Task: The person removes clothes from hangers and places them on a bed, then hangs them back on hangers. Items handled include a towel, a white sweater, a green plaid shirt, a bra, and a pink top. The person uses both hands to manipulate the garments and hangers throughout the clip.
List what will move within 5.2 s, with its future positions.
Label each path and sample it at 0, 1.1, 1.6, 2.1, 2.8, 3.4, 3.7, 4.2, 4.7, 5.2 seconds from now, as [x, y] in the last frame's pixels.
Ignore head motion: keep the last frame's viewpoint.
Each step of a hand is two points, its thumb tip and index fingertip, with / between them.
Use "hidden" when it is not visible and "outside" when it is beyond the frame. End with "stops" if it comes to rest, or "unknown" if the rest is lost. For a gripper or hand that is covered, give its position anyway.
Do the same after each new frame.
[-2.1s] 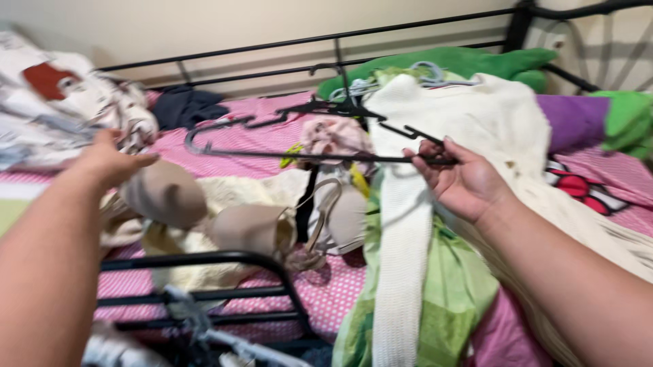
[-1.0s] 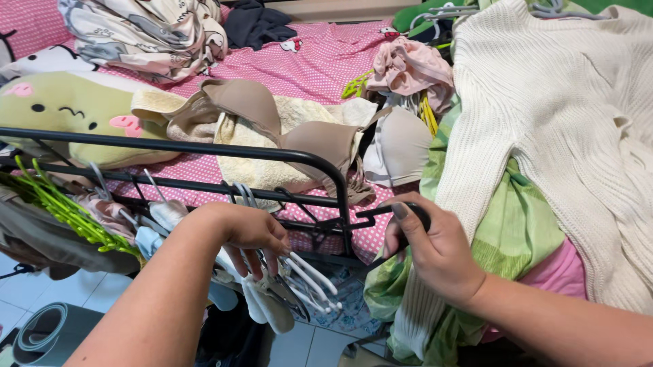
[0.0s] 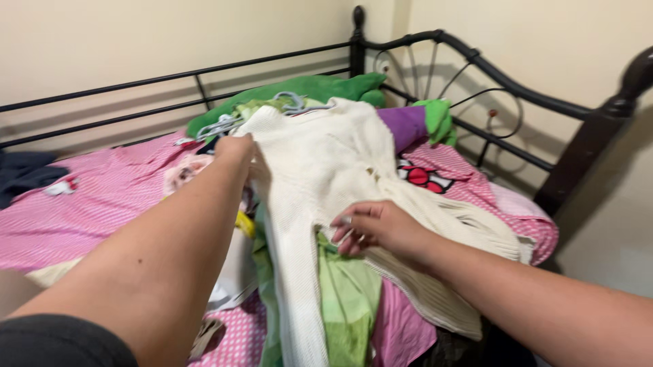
white knit sweater: [332, 173] [358, 218] [357, 194] [406, 221] [414, 213] [322, 164] [297, 196] [288, 202] outside [39, 276]
pair of gray hangers: [296, 104] [369, 138] [406, 106] [399, 67] [552, 120] [521, 133] [404, 219] [336, 137] [245, 106] [245, 207]
left hand: [261, 133]/[251, 142] [272, 180]/[270, 172] [244, 108]/[255, 111] [405, 189]/[387, 133] [368, 158]/[365, 143] [212, 18]/[236, 21] [253, 174]/[237, 194] [225, 140]/[220, 140] outside [31, 336]/[32, 247]
right hand: [346, 219]/[335, 228] [365, 140]/[365, 136] [439, 105]/[431, 104] [428, 45]/[413, 56] [490, 58]/[491, 70] [451, 108]/[437, 123] [359, 165]/[361, 181] [322, 100]/[322, 122] [264, 52]/[258, 66] [267, 198]/[262, 187]

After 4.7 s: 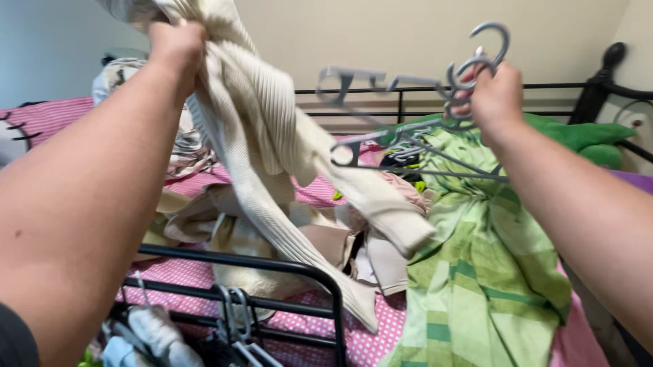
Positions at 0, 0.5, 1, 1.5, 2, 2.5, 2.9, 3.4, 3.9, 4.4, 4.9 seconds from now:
white knit sweater: [260, 133] [255, 202] [235, 196] stops
pair of gray hangers: [439, 117] [400, 208] [420, 193] [374, 342] outside outside hidden hidden hidden hidden hidden
green plaid cloth: [474, 260] [474, 260] [474, 260] [474, 260] [474, 260] [474, 260] [470, 253] [439, 259] [434, 232] [437, 226] [437, 240]
pair of pale blue-gray hangers: hidden [407, 140] [407, 140] [407, 140] [407, 140] [407, 140] [407, 140] [407, 140] [423, 136] [418, 101] [458, 128]
left hand: [199, 32]/[200, 23] [239, 238]/[256, 182] [396, 209]/[399, 205] [280, 362]/[304, 348] outside/[279, 357] [302, 312]/[291, 338] [389, 204]/[390, 223] [430, 198]/[428, 190] [365, 181]/[368, 185] [413, 144]/[423, 161] [435, 202]/[431, 205]
right hand: [477, 67]/[464, 81] [421, 208]/[420, 196] [433, 182]/[424, 169] [414, 320]/[409, 321] [295, 338]/[298, 351] [327, 308]/[329, 319] [506, 189]/[512, 177] [483, 175]/[470, 182] [473, 140]/[476, 131] [461, 107]/[464, 106] [484, 145]/[484, 155]

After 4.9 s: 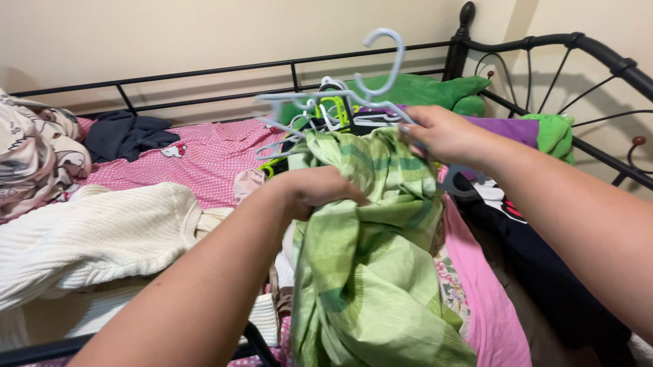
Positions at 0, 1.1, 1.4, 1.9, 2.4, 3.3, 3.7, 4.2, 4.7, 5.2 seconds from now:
green plaid cloth: [372, 245] [357, 244] [358, 228] [359, 261] [370, 236] [285, 186] [309, 220] [350, 220] [151, 131] [86, 193]
pair of pale blue-gray hangers: [372, 114] [358, 112] [336, 82] [326, 170] [390, 123] [567, 85] [563, 135] [483, 153] [462, 141] [349, 171]
left hand: [363, 199]/[358, 199] [321, 184]/[323, 185] [292, 168]/[299, 166] [321, 170]/[334, 191] [340, 154]/[346, 135] [186, 115]/[173, 120] [195, 98]/[171, 107] [311, 200]/[318, 188] [170, 136]/[174, 144] [104, 163]/[111, 179]
right hand: [400, 128]/[400, 139] [387, 109]/[394, 111] [374, 78]/[383, 79] [324, 172]/[323, 169] [388, 119]/[389, 120] [575, 101]/[572, 97] [558, 146]/[554, 141] [481, 161]/[471, 154] [459, 151]/[451, 138] [369, 169]/[352, 166]

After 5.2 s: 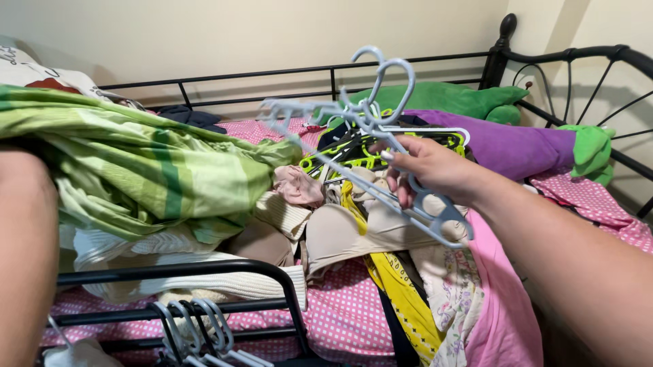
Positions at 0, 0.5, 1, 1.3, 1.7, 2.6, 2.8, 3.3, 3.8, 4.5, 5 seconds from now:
green plaid cloth: [143, 168] [158, 163] stops
pair of pale blue-gray hangers: [372, 153] [408, 193] [443, 262] [343, 339] [282, 355] outside [283, 359] stops
black plastic hanger: [383, 145] [383, 145] [383, 145] [383, 145] [383, 145] [383, 145] [383, 145] [369, 135] [395, 126] [405, 101] [407, 134]
cream bra: [367, 229] [367, 229] [367, 229] [367, 229] [367, 229] [367, 229] [367, 229] [367, 229] [374, 208] [387, 206] [386, 230]
left hand: [158, 144]/[163, 159] [155, 190]/[161, 218] outside/[258, 360] outside/[241, 361] [239, 304]/[218, 292] [216, 301]/[226, 276] [217, 307]/[219, 273] [346, 263]/[343, 264] [326, 186]/[318, 167] [348, 127]/[340, 134] [345, 137]/[360, 116]
right hand: [392, 157]/[377, 155] [450, 157]/[448, 181] [447, 225]/[457, 231] [332, 318]/[350, 308] [284, 342]/[317, 327] [270, 354]/[242, 331] [281, 323]/[285, 319] [413, 139]/[415, 124] [447, 137]/[447, 128] [466, 119]/[462, 108] [461, 134]/[462, 123]

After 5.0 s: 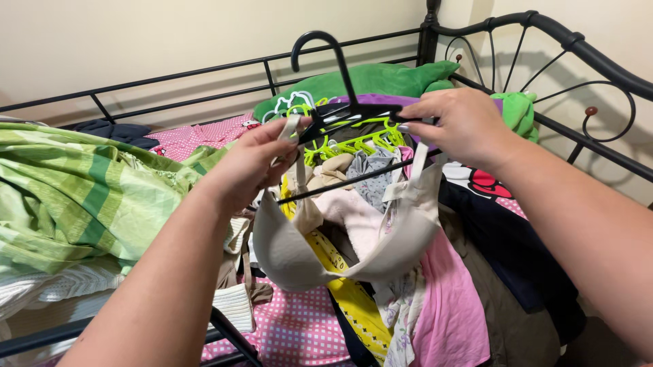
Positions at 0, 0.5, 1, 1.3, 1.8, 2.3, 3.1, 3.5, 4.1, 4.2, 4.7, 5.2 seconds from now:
black plastic hanger: [352, 133] [455, 78] [447, 139] [404, 106] [288, 130] [358, 276] [341, 304] [334, 287] [271, 341] outside outside hidden
cream bra: [342, 245] [365, 223] [341, 188] [268, 143] [49, 159] stops
left hand: [285, 145]/[298, 119] [402, 198]/[387, 165] [322, 136]/[328, 136] [218, 95]/[230, 92] outside outside outside outside outside outside outside [318, 273]/[314, 283]
right hand: [407, 127]/[406, 115] [418, 92]/[415, 110] [411, 192]/[400, 214] [405, 166]/[390, 183] [352, 136]/[344, 152] [384, 219]/[389, 215] [386, 267]/[368, 269] [381, 253]/[354, 253] [332, 328]/[284, 322] [304, 362]/[276, 364] outside [407, 136]/[420, 129]

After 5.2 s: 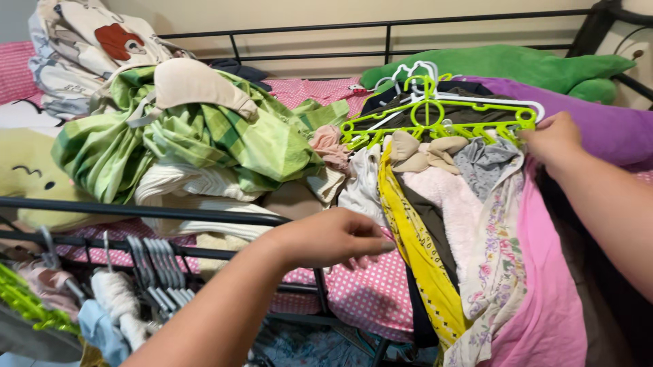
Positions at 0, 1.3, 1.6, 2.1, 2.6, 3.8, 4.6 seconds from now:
lime green clip hanger: [434, 120] [406, 111] [406, 111] [405, 114] [405, 112] [407, 110] [403, 116]
pink cloth: [541, 285] [495, 242] [493, 242] [494, 245] [495, 243] [491, 241] [485, 248]
white floral cloth: [495, 255] [495, 255] [495, 255] [441, 215] [438, 212] [431, 209] [430, 215]
small gray cloth: [485, 163] [485, 163] [485, 163] [485, 163] [485, 163] [445, 138] [420, 124]
left hand: [389, 250]/[380, 259] [495, 173]/[484, 181] [473, 183]/[474, 149] [460, 198]/[482, 172] [467, 186]/[476, 177] [452, 144]/[451, 150] [450, 169]/[437, 167]
right hand: [517, 136]/[536, 132] [494, 99]/[486, 106] [489, 119]/[482, 131] [469, 129]/[471, 133] [450, 127]/[454, 131] [455, 107]/[460, 112] [421, 128]/[418, 136]

